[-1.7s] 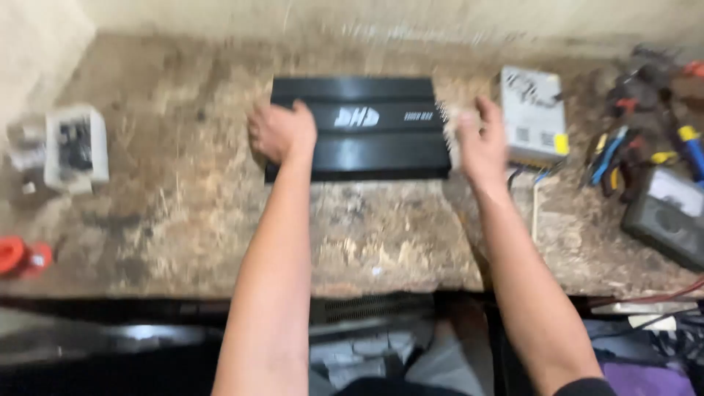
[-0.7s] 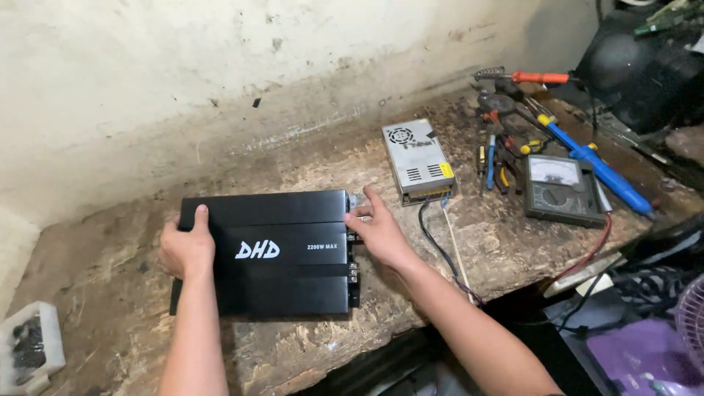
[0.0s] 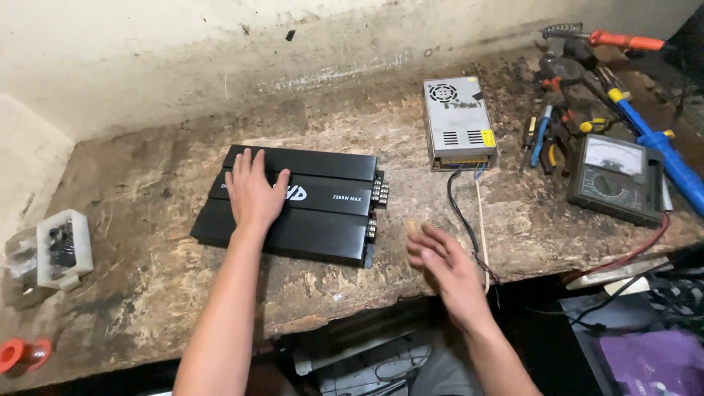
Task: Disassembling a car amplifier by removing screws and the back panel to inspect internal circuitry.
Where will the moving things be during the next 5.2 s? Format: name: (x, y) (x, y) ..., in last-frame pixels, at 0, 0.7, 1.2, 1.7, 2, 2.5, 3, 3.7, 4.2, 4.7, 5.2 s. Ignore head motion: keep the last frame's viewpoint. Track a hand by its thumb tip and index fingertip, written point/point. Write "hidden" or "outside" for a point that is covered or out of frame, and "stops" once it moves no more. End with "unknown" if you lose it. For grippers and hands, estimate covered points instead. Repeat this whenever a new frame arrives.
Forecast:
black car amplifier: (295, 204) (246, 212) (282, 213) (306, 214) (314, 239) (303, 195) stops
yellow and black screwdriver: (592, 125) (592, 125) (592, 125) (592, 125) (592, 125) (607, 99) (399, 188) (399, 183) (371, 176) (376, 179) hidden
left hand: (282, 171)/(258, 152) (248, 230)/(189, 239) unknown
right hand: (425, 248)/(424, 226) (353, 198)/(379, 139) (432, 330)/(414, 287) (434, 229)/(428, 202) (567, 128)/(590, 114) (583, 107)/(612, 88) (389, 195)/(398, 170) (387, 190)/(395, 168) (353, 185)/(385, 177) (372, 187)/(382, 179) (366, 208)/(355, 193)

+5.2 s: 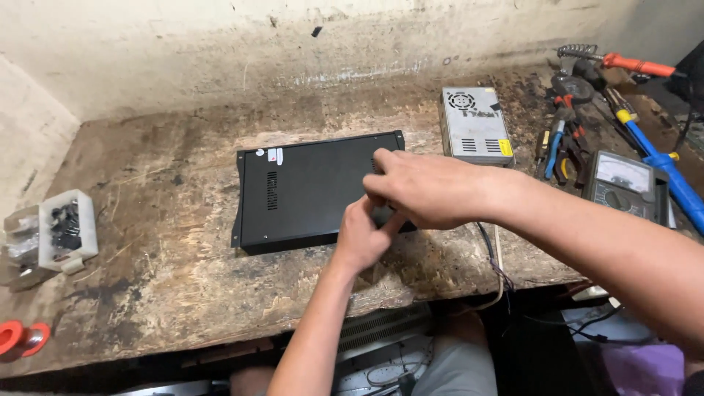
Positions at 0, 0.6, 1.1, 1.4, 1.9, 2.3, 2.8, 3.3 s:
yellow and black screwdriver: hidden hidden hidden (435, 166) (439, 125) (409, 104) (402, 102) (381, 93)
left hand: (402, 211)/(396, 217) (408, 198)/(401, 193) (398, 218)/(393, 216) (390, 212)/(395, 210) (399, 215)/(395, 213) (366, 189)/(368, 200) (136, 184)/(133, 185) (127, 183)/(123, 190)
right hand: (394, 205)/(384, 190) (401, 196)/(394, 170) (409, 185)/(404, 166) (427, 169)/(424, 149) (439, 129)/(446, 105) (407, 104)/(411, 88) (390, 96)/(414, 96) (371, 89)/(392, 86)

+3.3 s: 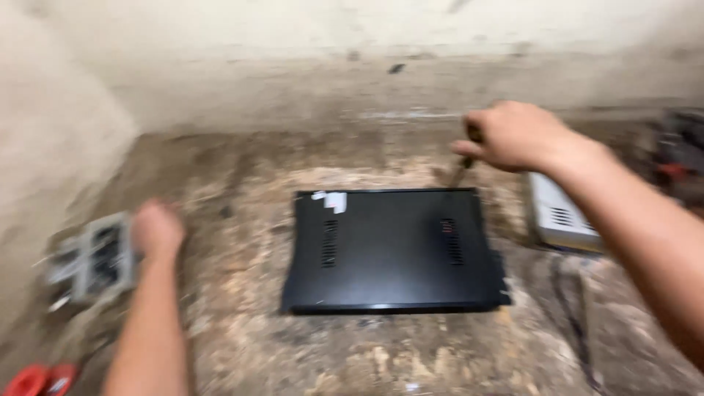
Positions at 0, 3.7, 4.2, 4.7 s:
left hand: (173, 208)/(167, 214) outside outside (454, 165)/(456, 156)

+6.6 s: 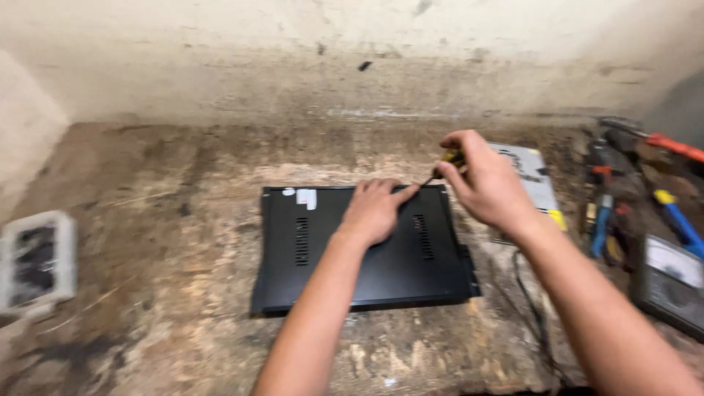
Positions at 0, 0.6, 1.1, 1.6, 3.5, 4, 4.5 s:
yellow and black screwdriver: (445, 164) (441, 155) (435, 153) (433, 170) hidden (555, 281) (464, 281)
left hand: (391, 202)/(417, 189) (392, 210)/(411, 179) (385, 204)/(406, 181) (392, 198)/(406, 183) (113, 207)/(122, 212) (341, 216)/(337, 195) (371, 316)/(368, 267)
right hand: (441, 164)/(447, 142) (439, 137)/(457, 142) (417, 138)/(436, 130) (445, 152)/(435, 144) (507, 298)/(507, 286) (553, 292)/(568, 266) (466, 288)/(477, 259)

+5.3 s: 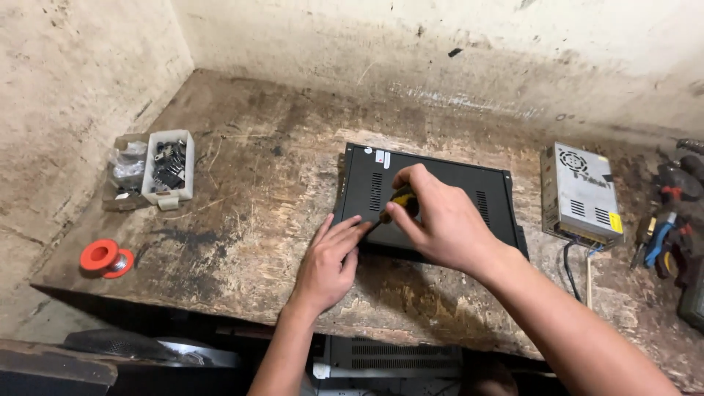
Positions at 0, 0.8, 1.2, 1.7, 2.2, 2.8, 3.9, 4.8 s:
yellow and black screwdriver: (398, 206) hidden hidden hidden hidden hidden (405, 119) (382, 120)
left hand: (354, 249)/(371, 227) (387, 212)/(394, 202) (378, 209)/(369, 214) (374, 218)/(370, 224) (367, 223)/(364, 224) (365, 234)/(358, 232) (371, 232)/(362, 230) (230, 129)/(229, 133)
right hand: (390, 206)/(395, 187) (375, 197)/(378, 191) (341, 201)/(362, 181) (367, 208)/(355, 189) (357, 210)/(352, 196) (375, 211)/(363, 194) (399, 122)/(402, 104) (368, 108)/(386, 105)

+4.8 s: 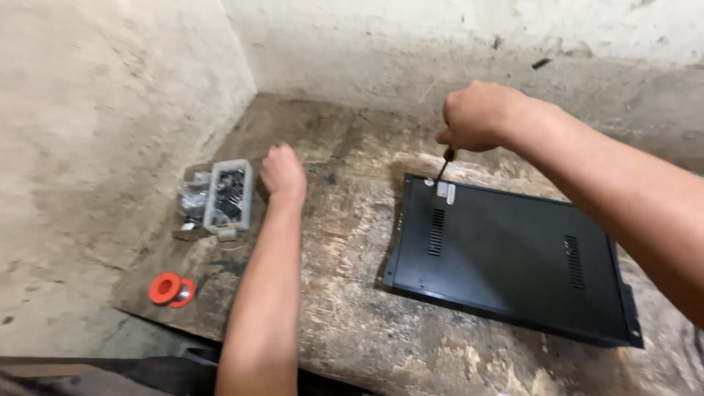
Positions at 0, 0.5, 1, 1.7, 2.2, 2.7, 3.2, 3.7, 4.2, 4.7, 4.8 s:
yellow and black screwdriver: (450, 153) hidden hidden hidden (447, 170) (580, 248) outside (700, 395) stops
left hand: (289, 156)/(288, 159) (460, 165)/(455, 160) (465, 159)/(452, 156) (450, 162)/(442, 157) (439, 184)/(433, 179) (435, 183)/(429, 178) (282, 172)/(278, 174) (378, 175)/(369, 164) (464, 245)/(433, 211) (468, 250)/(435, 217) (466, 249)/(433, 217)
right hand: (434, 142)/(455, 136) (440, 134)/(452, 125) (446, 128)/(447, 123) (436, 160)/(435, 132) (445, 131)/(442, 116) (452, 156)/(448, 144) outside outside outside outside outside

